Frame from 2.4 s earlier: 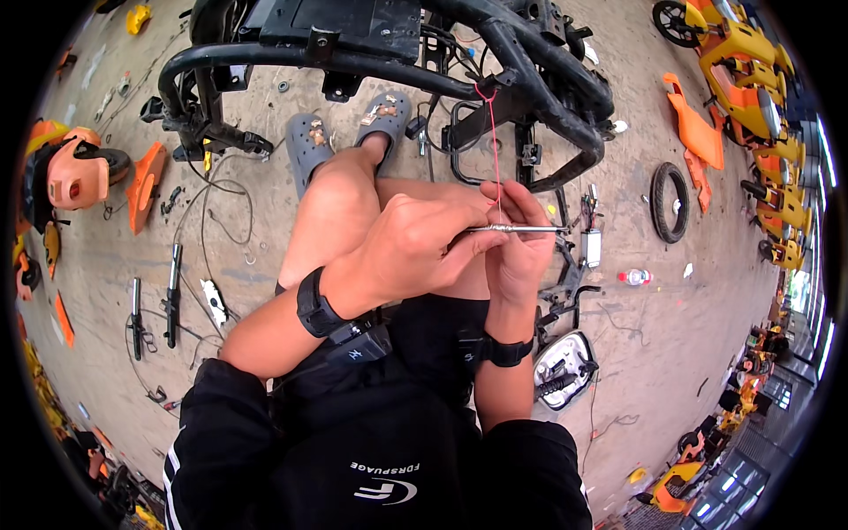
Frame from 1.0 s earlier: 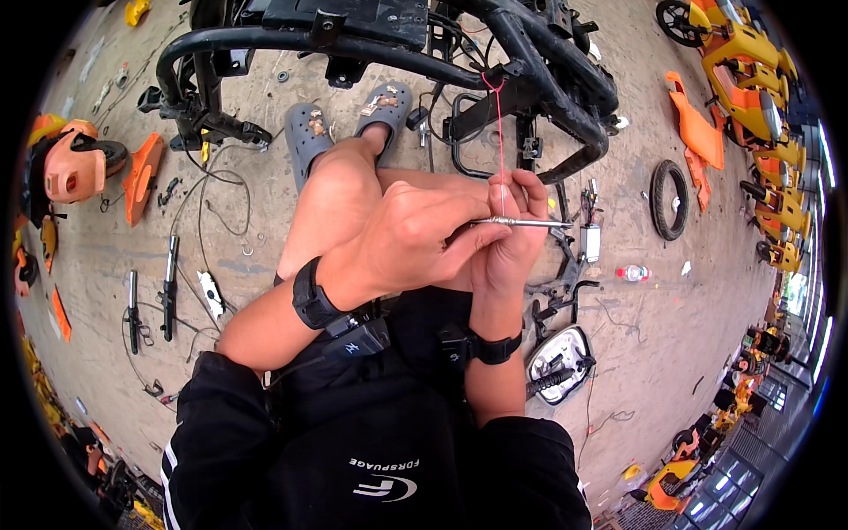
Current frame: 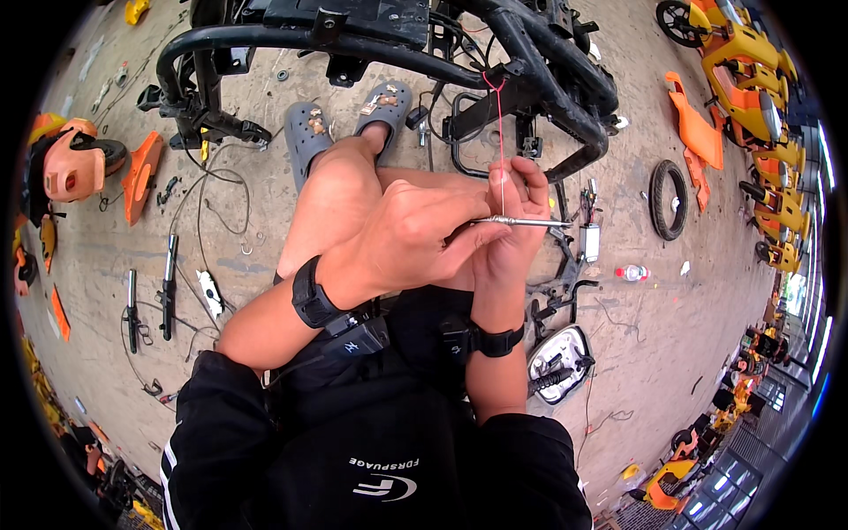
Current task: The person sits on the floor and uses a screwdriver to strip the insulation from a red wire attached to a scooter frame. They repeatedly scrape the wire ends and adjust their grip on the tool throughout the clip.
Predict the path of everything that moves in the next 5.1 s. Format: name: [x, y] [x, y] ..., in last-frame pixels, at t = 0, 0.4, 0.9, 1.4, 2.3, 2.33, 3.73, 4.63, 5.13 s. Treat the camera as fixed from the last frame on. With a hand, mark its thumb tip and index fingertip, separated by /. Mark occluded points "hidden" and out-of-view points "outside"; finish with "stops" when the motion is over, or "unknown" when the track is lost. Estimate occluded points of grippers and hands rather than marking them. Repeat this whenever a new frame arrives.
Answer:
right hand: [496, 177]/[514, 158] [504, 194]/[522, 153] [498, 190]/[517, 157] [496, 185]/[511, 158] [498, 175]/[513, 160] [498, 174]/[514, 159] [500, 187]/[523, 167] [501, 174]/[524, 164] [504, 169]/[528, 161]

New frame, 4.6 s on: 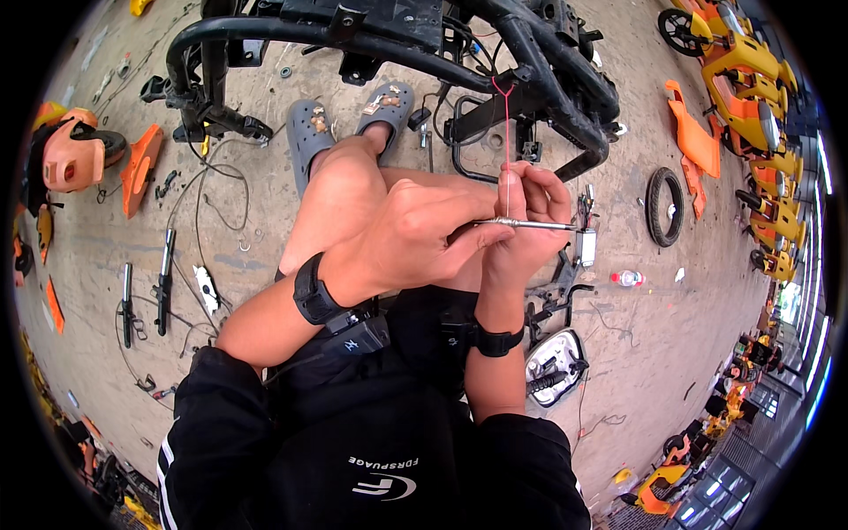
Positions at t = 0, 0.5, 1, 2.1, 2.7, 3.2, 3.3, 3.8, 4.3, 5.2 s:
right hand: [505, 177]/[528, 167] [508, 172]/[532, 165] [509, 165]/[531, 161] [509, 151]/[528, 148] [525, 176]/[553, 131] [503, 186]/[530, 149] [505, 184]/[530, 152] [507, 180]/[537, 161] [509, 177]/[537, 162] [511, 159]/[531, 153]

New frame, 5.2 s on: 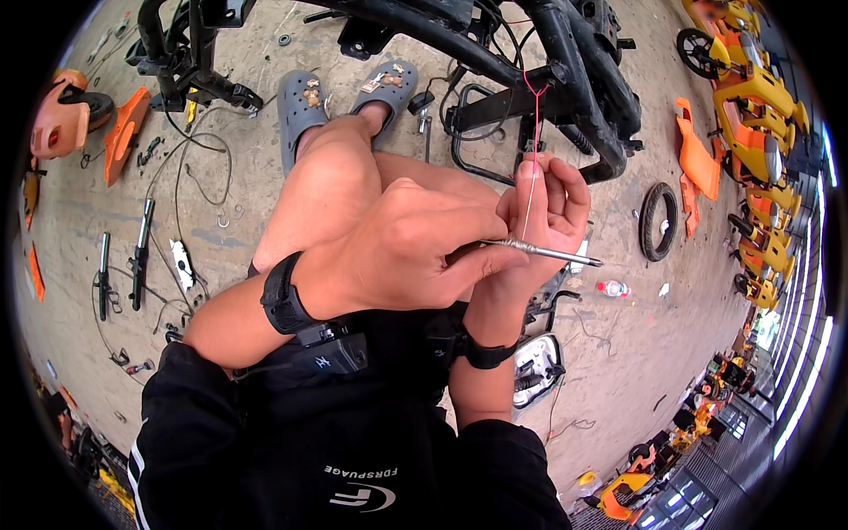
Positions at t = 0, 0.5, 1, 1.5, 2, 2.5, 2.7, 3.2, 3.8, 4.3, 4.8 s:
right hand: [528, 167]/[550, 163] [521, 175]/[550, 161] [541, 206]/[594, 187] [533, 168]/[568, 145] [524, 170]/[534, 138] [523, 180]/[508, 165] [518, 187]/[533, 149] [517, 194]/[533, 150] [512, 188]/[512, 146] [512, 186]/[500, 170] [514, 179]/[500, 165]

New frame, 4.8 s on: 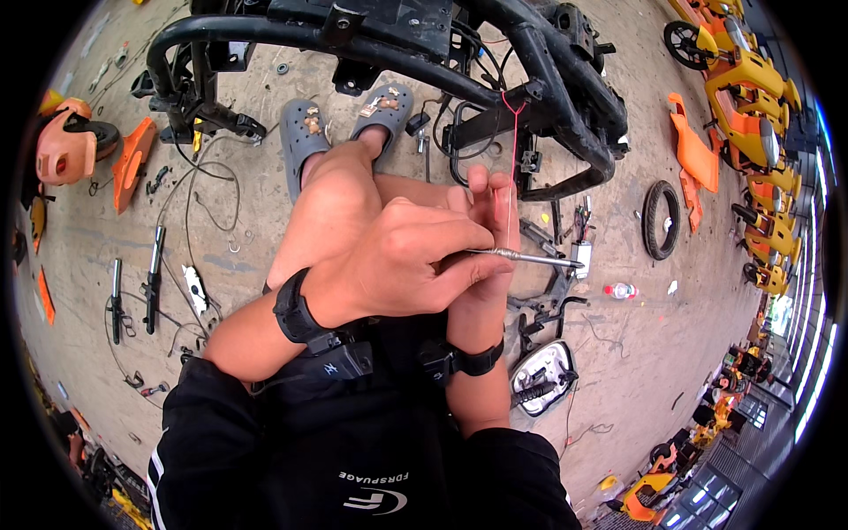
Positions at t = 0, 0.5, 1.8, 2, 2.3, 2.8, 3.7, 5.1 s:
red-handled screwdriver: [501, 253] [502, 252] [497, 247] [486, 228] [436, 197] [436, 201] stops
red wire: [513, 167] [511, 166] [512, 163] [509, 153] [494, 142] stops
left hand: [495, 269]/[486, 251] [497, 268]/[489, 251] [498, 265]/[490, 238] [486, 242]/[477, 220] [428, 208]/[434, 212] [432, 205]/[427, 224] [431, 216]/[435, 215] [439, 225]/[438, 217]
right hand: [503, 193]/[489, 180] [500, 182]/[488, 173] [580, 289]/[575, 273] [584, 277]/[584, 250] [467, 182]/[510, 141] [478, 161]/[527, 129] [484, 159]/[542, 128] [487, 168]/[504, 154]

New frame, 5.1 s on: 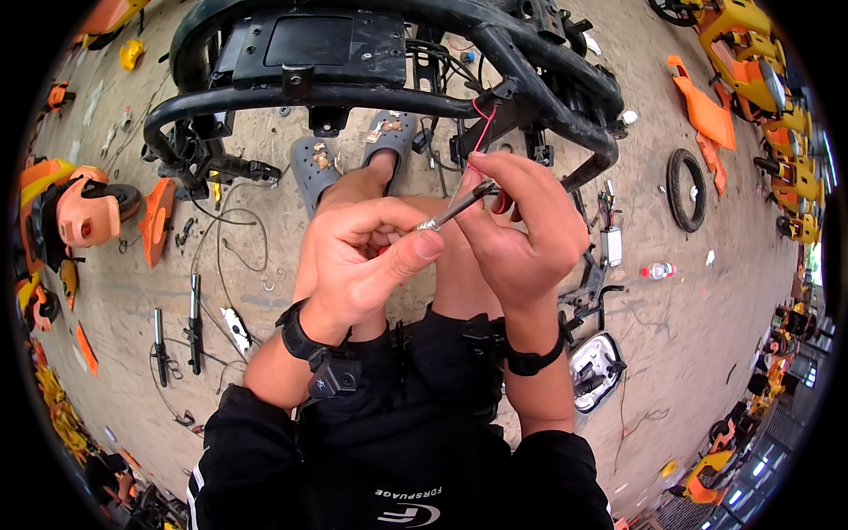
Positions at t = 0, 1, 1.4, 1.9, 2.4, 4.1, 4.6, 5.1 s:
red-handled screwdriver: [429, 227] [466, 252] [467, 252] [464, 252] [483, 261] [490, 245] [500, 250] [492, 256]
red wire: [473, 156] [490, 168] [489, 169] [488, 165] [492, 169] [491, 172] [499, 169] [483, 157]
left hand: [430, 244]/[432, 235] [473, 271]/[460, 248] [474, 273]/[461, 250] [475, 278]/[463, 254] [480, 276]/[456, 259] [478, 257]/[471, 249] [472, 265]/[479, 254] [473, 189]/[494, 175]
right hand: [474, 178]/[484, 162] [488, 182]/[500, 173] [491, 180]/[497, 169] [512, 184]/[509, 167] [512, 198]/[514, 172] [655, 254]/[652, 228] [502, 232]/[473, 218] [489, 248]/[461, 247]

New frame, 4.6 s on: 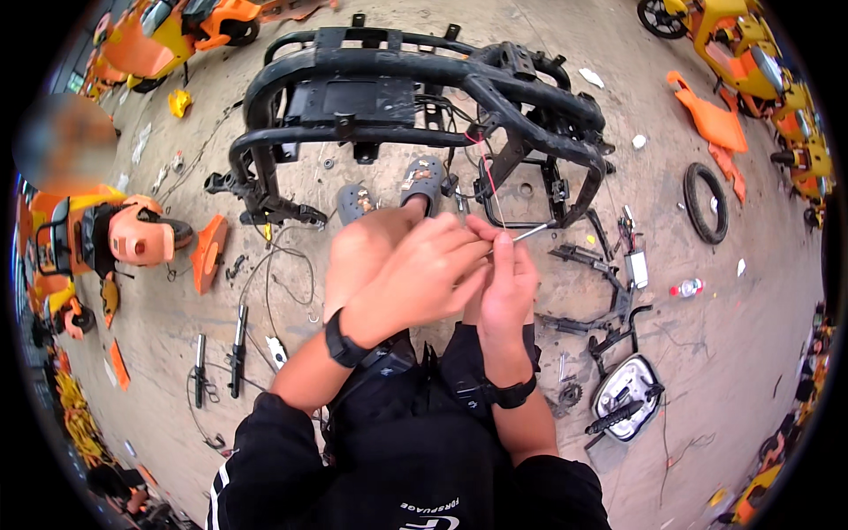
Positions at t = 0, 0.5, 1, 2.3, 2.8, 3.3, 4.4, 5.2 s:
red-handled screwdriver: [501, 246] [497, 254] [496, 257] [492, 255] [487, 256] [494, 252] [495, 255] [488, 264]
left hand: [477, 257]/[480, 246] [474, 200]/[489, 187] [471, 193]/[484, 185] [468, 203]/[473, 194] [475, 200]/[476, 196] [472, 200]/[475, 193] [486, 201]/[486, 192] [478, 202]/[480, 199]
right hand: [503, 235]/[480, 226] [493, 247]/[471, 250] [491, 251]/[467, 255] [480, 249]/[461, 256] [474, 250]/[459, 255] [488, 248]/[467, 253] [501, 249]/[471, 253] [499, 252]/[469, 260]

